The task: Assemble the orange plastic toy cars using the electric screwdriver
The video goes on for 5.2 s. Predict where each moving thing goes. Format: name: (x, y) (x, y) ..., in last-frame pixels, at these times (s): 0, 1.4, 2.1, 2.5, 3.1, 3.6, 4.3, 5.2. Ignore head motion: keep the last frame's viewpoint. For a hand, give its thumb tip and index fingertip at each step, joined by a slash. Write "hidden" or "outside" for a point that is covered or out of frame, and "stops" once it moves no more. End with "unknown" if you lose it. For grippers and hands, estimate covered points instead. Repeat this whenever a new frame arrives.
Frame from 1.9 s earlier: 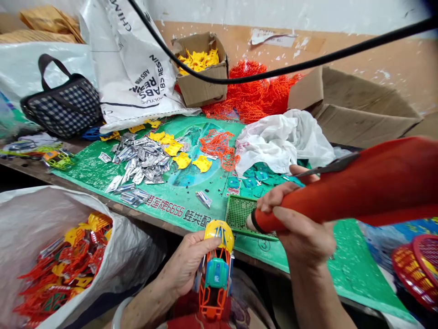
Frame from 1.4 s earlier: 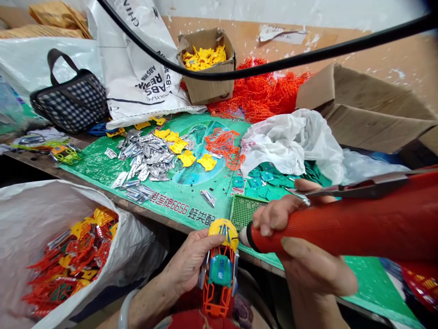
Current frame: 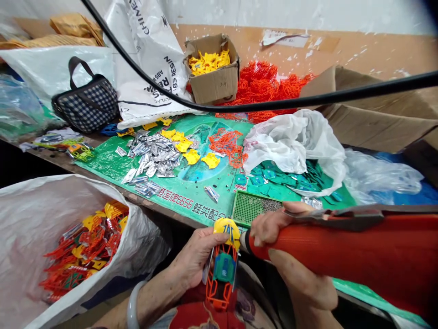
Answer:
red electric screwdriver: (349, 249) (334, 194) (335, 194) (331, 190) (338, 204) (336, 203) (341, 227) (182, 136)
orange toy car with yellow hood: (223, 264) (219, 258) (218, 258) (219, 259) (220, 259) (221, 260) (218, 265) (115, 212)
left hand: (234, 235)/(234, 240) (221, 224)/(228, 236) (223, 226)/(224, 234) (223, 225)/(222, 232) (226, 224)/(226, 232) (227, 224)/(227, 233) (228, 229)/(225, 237) (121, 215)/(135, 216)
right hand: (273, 245)/(290, 206) (264, 201)/(284, 176) (261, 202)/(273, 190) (266, 198)/(284, 176) (270, 219)/(291, 176) (266, 216)/(287, 176) (239, 229)/(256, 204) (103, 173)/(133, 161)

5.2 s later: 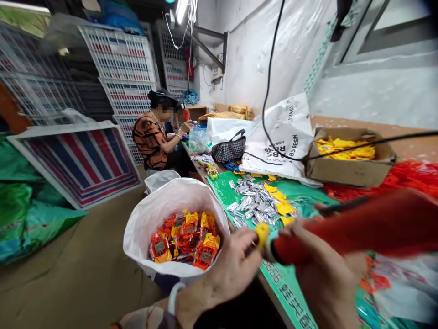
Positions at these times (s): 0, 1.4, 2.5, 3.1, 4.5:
red electric screwdriver: (356, 228) outside hidden hidden hidden
bunch of silver plastic parts: (256, 201) (264, 208) (293, 225) (295, 233) (295, 233)
left hand: (265, 248)/(270, 256) (267, 207)/(264, 200) (307, 267)/(315, 259) (314, 286)/(326, 292) (335, 275)/(328, 272)
right hand: (294, 224)/(309, 225) outside outside (355, 272)/(355, 259) (376, 303)/(361, 290)

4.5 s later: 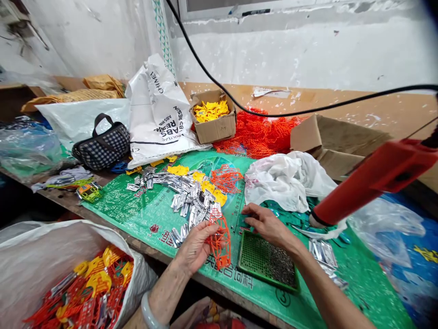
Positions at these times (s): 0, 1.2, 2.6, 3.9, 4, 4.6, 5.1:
orange toy car frame: (220, 241) (236, 223) (234, 233) (242, 234) (241, 234) (242, 237) (242, 250)
teal plastic car roof: hidden (241, 229) (241, 239) (252, 241) (251, 241) (250, 243) (244, 249)
left hand: (221, 225)/(218, 226) (239, 224)/(241, 219) (235, 229)/(235, 225) (245, 231)/(243, 227) (244, 230)/(244, 227) (249, 237)/(244, 228) (251, 249)/(247, 238)
right hand: (245, 219)/(239, 217) (243, 236)/(239, 221) (248, 247)/(239, 233) (250, 247)/(253, 229) (249, 247)/(251, 228) (248, 248)/(250, 232) (340, 237)/(364, 223)

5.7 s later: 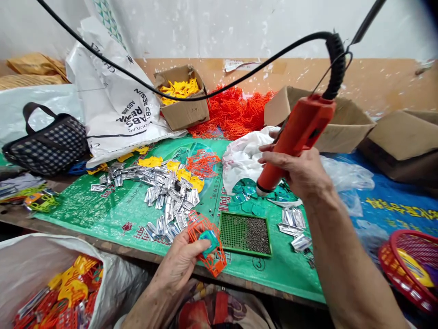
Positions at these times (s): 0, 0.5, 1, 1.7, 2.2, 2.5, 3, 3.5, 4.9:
red electric screwdriver: (296, 142) (281, 179) (274, 181) (285, 181) (279, 199) (280, 196) (277, 201) (284, 204) (279, 214)
orange toy car frame: (207, 243) (212, 250) (213, 247) (213, 245) (213, 247) (213, 248) (219, 256) (222, 260) (218, 252)
teal plastic car roof: (209, 241) (214, 248) (215, 246) (214, 243) (215, 245) (215, 245) (221, 251) stops
left hand: (214, 241)/(214, 233) (220, 248)/(217, 238) (219, 246)/(219, 234) (218, 243)/(219, 232) (223, 244)/(216, 237) (223, 244)/(215, 238) (225, 249)/(224, 235) stops
right hand: (262, 156)/(270, 140) (244, 194)/(250, 195) (241, 195)/(246, 197) (246, 195)/(255, 186) (236, 216)/(250, 180) (233, 219)/(249, 182) (241, 220)/(253, 182) (254, 225)/(267, 194) (247, 235)/(257, 192)

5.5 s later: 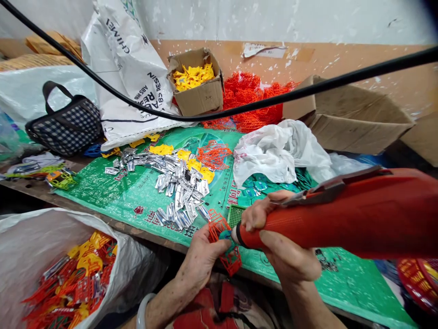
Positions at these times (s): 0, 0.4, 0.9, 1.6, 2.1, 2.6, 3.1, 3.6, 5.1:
red electric screwdriver: (339, 219) (356, 196) (298, 184) (295, 185) (351, 206) (347, 213) (345, 211) (341, 210) (298, 205)
orange toy car frame: (224, 242) (222, 241) (216, 239) (218, 239) (221, 238) (221, 237) (221, 236) (221, 239) (216, 237)
teal plastic car roof: (227, 239) (224, 238) (218, 235) (219, 235) (222, 234) (223, 233) (222, 233) (223, 234) (217, 232)
left hand: (237, 245)/(230, 234) (229, 240)/(228, 227) (223, 235)/(221, 227) (220, 236)/(220, 223) (224, 236)/(222, 220) (225, 234)/(222, 220) (226, 233)/(222, 219) (226, 234)/(221, 221) (216, 229)/(218, 221)
right hand: (261, 231)/(274, 199) (273, 206)/(290, 179) (254, 193)/(261, 197) (251, 194)/(258, 197) (290, 219)/(305, 189) (279, 224)/(293, 184) (272, 225)/(287, 184) (267, 227)/(278, 190) (250, 219)/(255, 208)

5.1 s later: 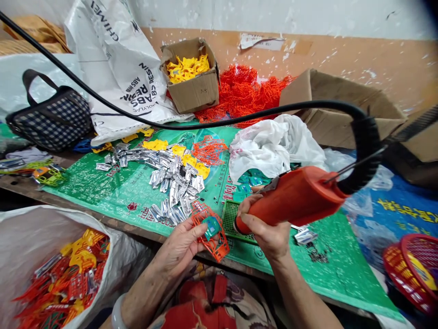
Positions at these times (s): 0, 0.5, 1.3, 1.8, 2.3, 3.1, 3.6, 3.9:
red electric screwdriver: (291, 199) (337, 194) (324, 210) (323, 217) (339, 158) (358, 87) stops
orange toy car frame: (210, 232) (213, 234) (215, 234) (215, 235) (215, 232) (210, 232) (218, 236) (220, 237)
teal plastic car roof: (211, 228) (214, 230) (216, 228) (217, 229) (216, 228) (209, 238) (216, 243) (217, 246)
left hand: (210, 224)/(213, 216) (215, 228)/(217, 218) (216, 227)/(219, 218) (218, 229)/(221, 220) (219, 230)/(221, 217) (205, 229)/(210, 219) (210, 236)/(214, 227) (208, 239)/(208, 234)
right hand: (243, 214)/(248, 203) (264, 211)/(280, 180) (257, 231)/(270, 184) (243, 239)/(246, 216) unknown

